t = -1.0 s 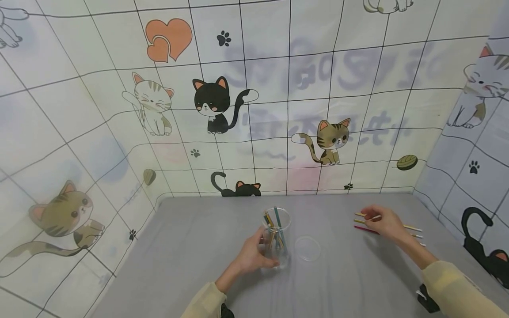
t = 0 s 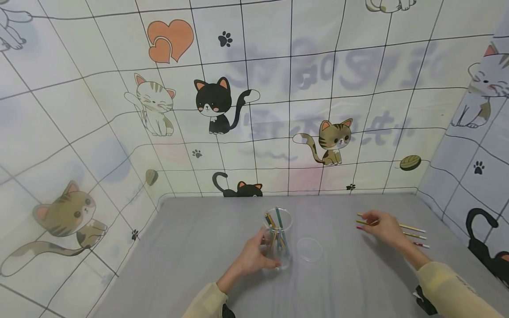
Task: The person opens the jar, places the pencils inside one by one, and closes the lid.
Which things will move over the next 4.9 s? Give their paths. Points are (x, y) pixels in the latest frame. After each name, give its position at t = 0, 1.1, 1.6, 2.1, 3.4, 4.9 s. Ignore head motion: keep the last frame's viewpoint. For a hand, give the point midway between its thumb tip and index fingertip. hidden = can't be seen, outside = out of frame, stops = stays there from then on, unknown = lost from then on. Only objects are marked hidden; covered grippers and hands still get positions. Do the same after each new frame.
red pencil: (393, 237) (393, 237) (392, 237) (392, 232) (366, 214) (311, 190)
right hand: (367, 225) (368, 228) (368, 229) (368, 220) (348, 198) (301, 169)

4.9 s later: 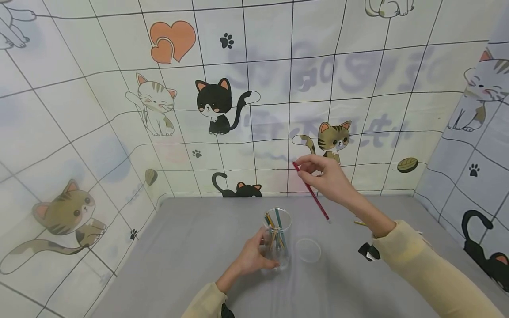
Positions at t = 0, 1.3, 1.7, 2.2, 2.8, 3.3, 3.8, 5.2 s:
red pencil: (311, 191) (284, 182) (283, 195) (283, 212) (283, 235) stops
right hand: (301, 170) (285, 157) (283, 169) (282, 186) (281, 195) (302, 190) (318, 195) (358, 207)

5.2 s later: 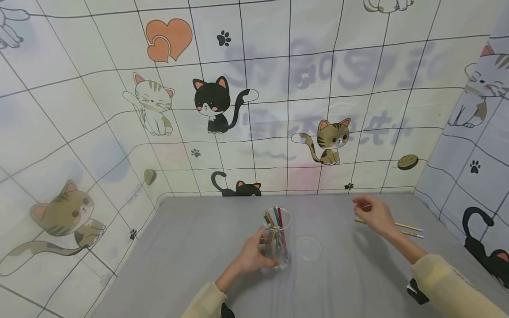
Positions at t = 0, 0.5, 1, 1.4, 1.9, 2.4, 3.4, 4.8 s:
right hand: (358, 206) (364, 210) (366, 212) (368, 214) (368, 215) (369, 216) (367, 219) (360, 208)

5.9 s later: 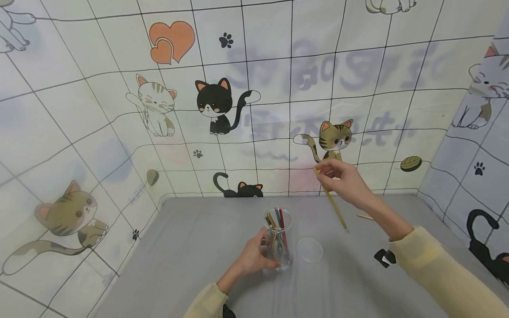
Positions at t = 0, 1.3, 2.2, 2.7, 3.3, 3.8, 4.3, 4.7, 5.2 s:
dark gold pencil: (332, 201) (298, 187) (282, 191) (281, 213) (281, 236) stops
right hand: (320, 174) (294, 158) (281, 163) (281, 188) (284, 193) (309, 189) (335, 190) (348, 191) (355, 194)

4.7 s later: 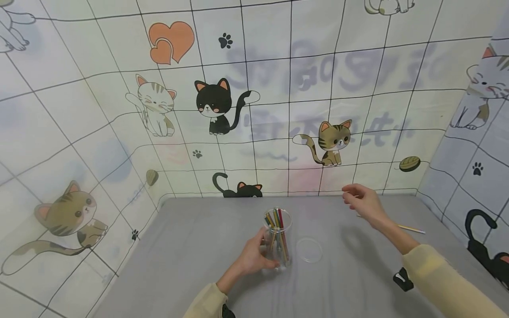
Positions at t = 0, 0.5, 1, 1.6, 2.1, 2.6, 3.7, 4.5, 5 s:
right hand: (347, 191) (354, 194) (361, 198) (366, 201) (369, 202) (370, 203) (372, 208) (371, 211) (371, 214)

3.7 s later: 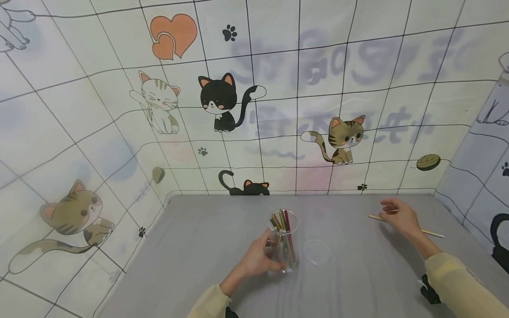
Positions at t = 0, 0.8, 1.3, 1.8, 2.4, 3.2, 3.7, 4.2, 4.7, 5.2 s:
light orange-yellow pencil: (406, 226) (406, 226) (406, 226) (406, 233) (384, 211) (332, 193) (310, 186) (291, 181) (284, 186) (283, 208)
right hand: (385, 209) (384, 212) (384, 215) (381, 217) (364, 195) (322, 169) (303, 158) (289, 153) (284, 159) (281, 183)

